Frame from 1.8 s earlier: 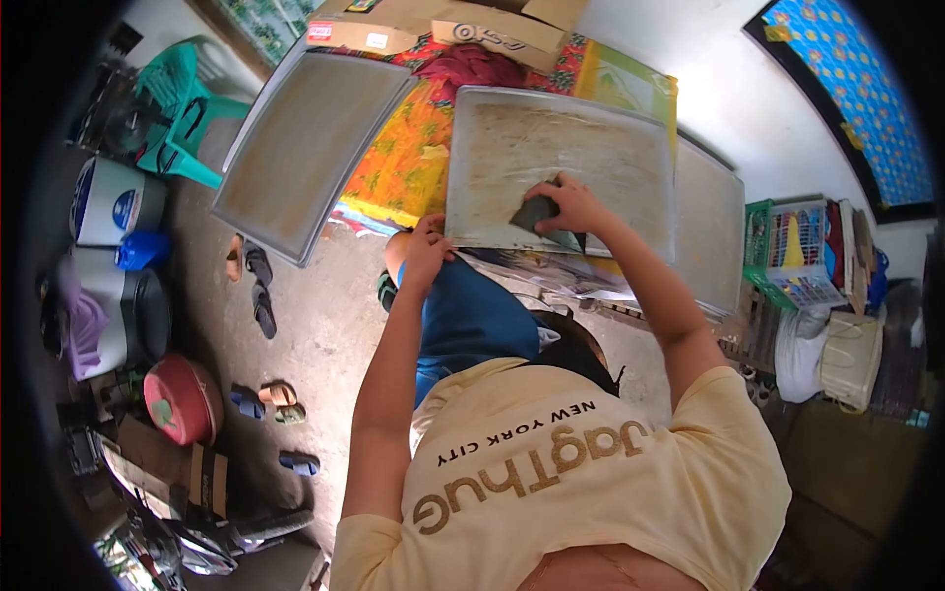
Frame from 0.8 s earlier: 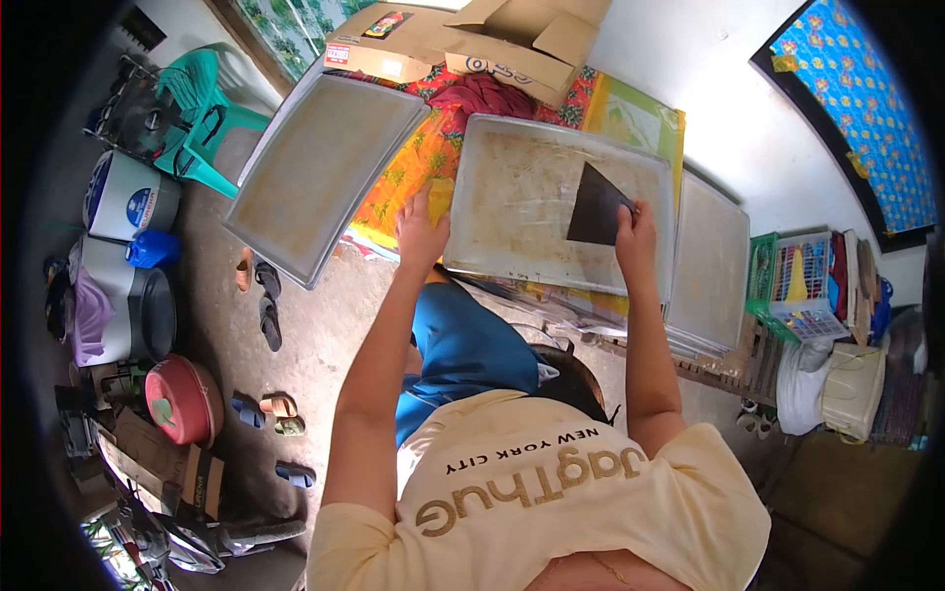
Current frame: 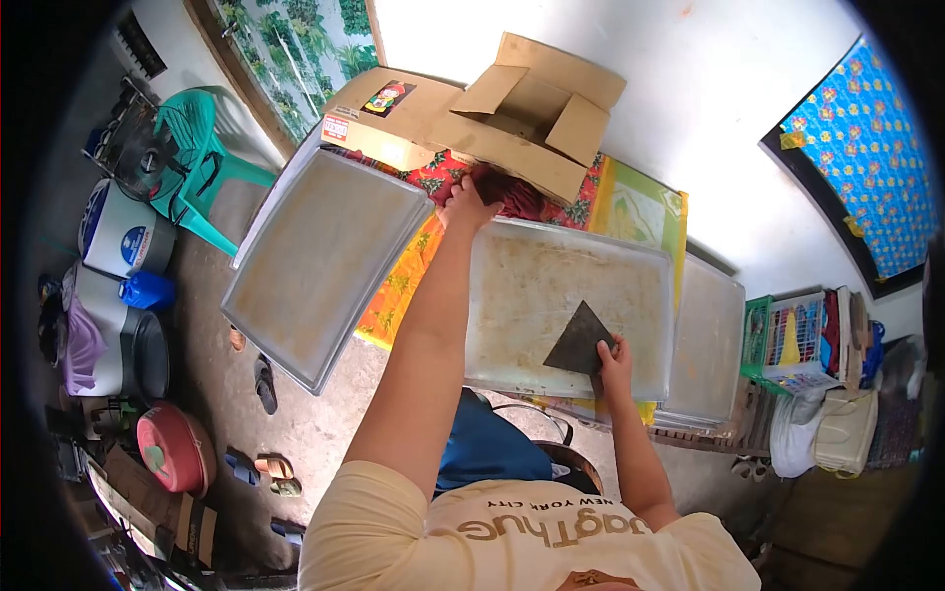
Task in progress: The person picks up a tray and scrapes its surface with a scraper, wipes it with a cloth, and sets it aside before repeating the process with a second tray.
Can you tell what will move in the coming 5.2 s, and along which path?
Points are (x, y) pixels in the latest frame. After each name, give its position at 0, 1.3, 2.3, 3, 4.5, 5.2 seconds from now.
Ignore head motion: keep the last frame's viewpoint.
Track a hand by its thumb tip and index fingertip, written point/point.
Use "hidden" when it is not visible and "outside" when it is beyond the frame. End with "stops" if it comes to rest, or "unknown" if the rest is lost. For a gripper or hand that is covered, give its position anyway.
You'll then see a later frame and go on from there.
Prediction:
dark flat scraper: (580, 341) (609, 345) (622, 345) (614, 288) (573, 297) (628, 215)
maroon cloth: (495, 192) (580, 341) (545, 331) (571, 383) (562, 372) (501, 312)
left hand: (498, 204)/(469, 180) (600, 312)/(585, 281) (524, 285)/(547, 285) (563, 350)/(582, 343) (532, 309)/(567, 310) (476, 280)/(479, 267)
right hand: (599, 342)/(604, 335) (600, 355)/(600, 336) (637, 327)/(628, 317) (639, 281)/(636, 278) (594, 307)/(598, 301) (634, 233)/(628, 228)

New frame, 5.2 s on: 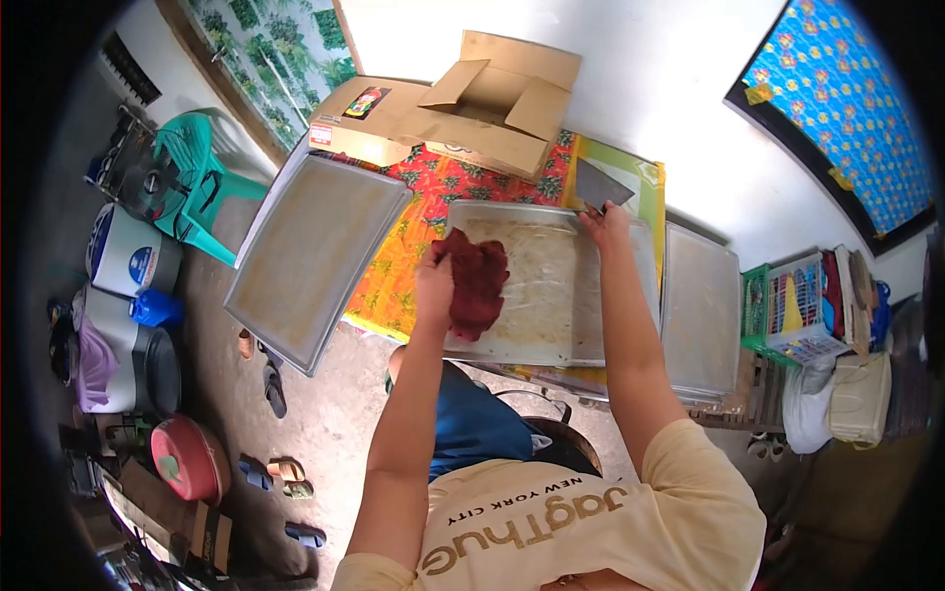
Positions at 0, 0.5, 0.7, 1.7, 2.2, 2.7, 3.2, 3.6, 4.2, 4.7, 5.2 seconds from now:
dark flat scraper: (600, 186) (528, 209) (459, 195) (446, 185) stops
maroon cloth: (474, 282) (480, 305) (468, 306) (489, 269) (492, 244) (478, 305) (501, 342) (613, 355) (672, 287) (491, 303) (630, 250)
left hand: (447, 253)/(451, 241) (506, 288)/(495, 297) (507, 294)/(501, 287) (435, 275)/(431, 269) (440, 346)/(433, 326) (419, 326)/(434, 328) (431, 327)/(422, 316) (438, 338)/(422, 316) (432, 337)/(416, 314) (491, 371)/(476, 354) (494, 365)/(475, 348)
right hand: (606, 202)/(601, 198) (526, 225)/(515, 223) (469, 212)/(463, 214) (498, 252)/(507, 223) (445, 225)/(471, 199) (431, 311)/(431, 280) (470, 369)/(465, 356) (586, 354)/(582, 338) (666, 258)/(677, 241) (447, 310)/(443, 300) (607, 226)/(609, 212)

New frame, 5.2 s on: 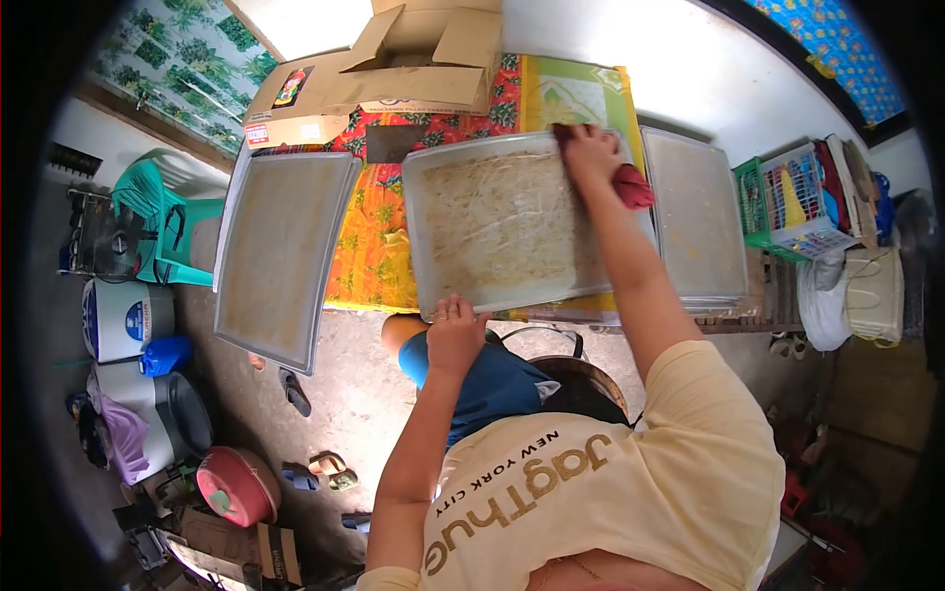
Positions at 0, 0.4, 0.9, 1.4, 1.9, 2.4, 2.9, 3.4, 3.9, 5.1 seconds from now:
stained metal baking tray: (520, 219) (532, 220) (532, 220) (533, 221) (534, 222) (532, 225) (534, 232) (518, 222) (524, 220) (536, 229)
maroon cloth: (605, 163) (652, 152) (538, 239) (644, 159) (557, 165) (642, 226) (665, 261) (582, 156) (447, 182) (670, 235)
left hand: (486, 315)/(461, 302) (488, 316)/(464, 303) (475, 312)/(457, 304) (477, 304)/(461, 291) (507, 311)/(478, 276) (507, 312)/(478, 279) (441, 301)/(422, 285) (430, 314)/(417, 293) (417, 305)/(420, 294) (399, 276)/(394, 269)
right hand: (574, 141)/(574, 126) (645, 123)/(655, 116) (511, 257)/(510, 233) (620, 149)/(627, 132) (531, 166)/(540, 156) (629, 219)/(641, 214) (662, 247)/(668, 231) (556, 147)/(564, 135) (416, 199)/(416, 185) (666, 233)/(665, 215)

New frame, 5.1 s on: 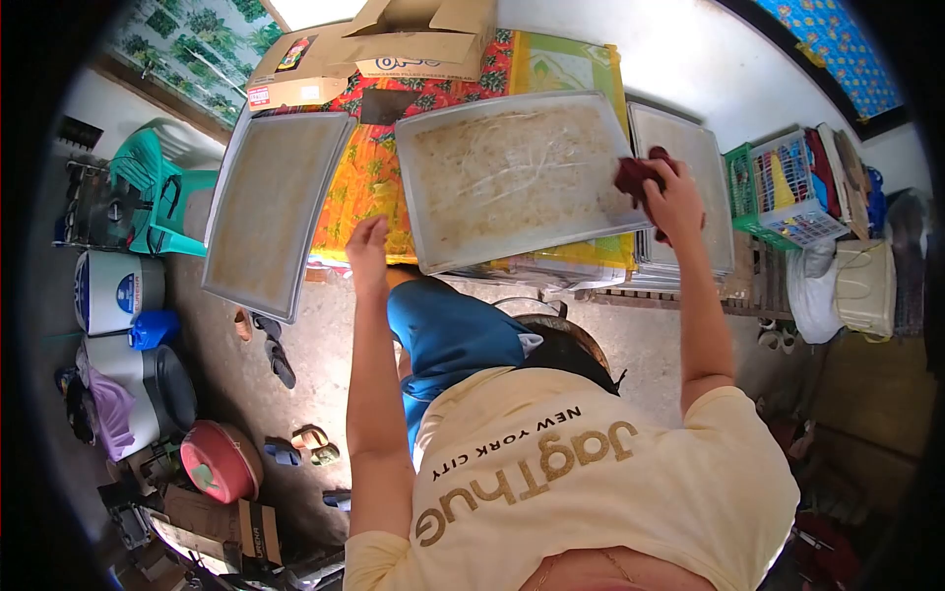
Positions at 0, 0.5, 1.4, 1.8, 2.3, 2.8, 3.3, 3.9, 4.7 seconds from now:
stained metal baking tray: (517, 176) (517, 176) (515, 174) (518, 176) (519, 174) (513, 178) (515, 176) (518, 174) (478, 76)
maroon cloth: (650, 186) (530, 148) (637, 123) (529, 123) (448, 193) (617, 201) (571, 183) (642, 147) (587, 76)
left hand: (384, 217)/(380, 214) (530, 242)/(531, 211) (431, 266)/(406, 245) (429, 275)/(419, 252) (420, 273)/(409, 252) (418, 271)/(406, 255) (424, 272)/(408, 241) (446, 266)/(457, 245) (387, 62)/(393, 35)
right hand: (646, 183)/(645, 168) (519, 135)/(519, 116) (629, 111)/(635, 100) (507, 121)/(510, 108) (430, 211)/(417, 202) (616, 211)/(600, 190) (570, 187)/(563, 166) (647, 137)/(655, 121) (584, 84)/(613, 65)

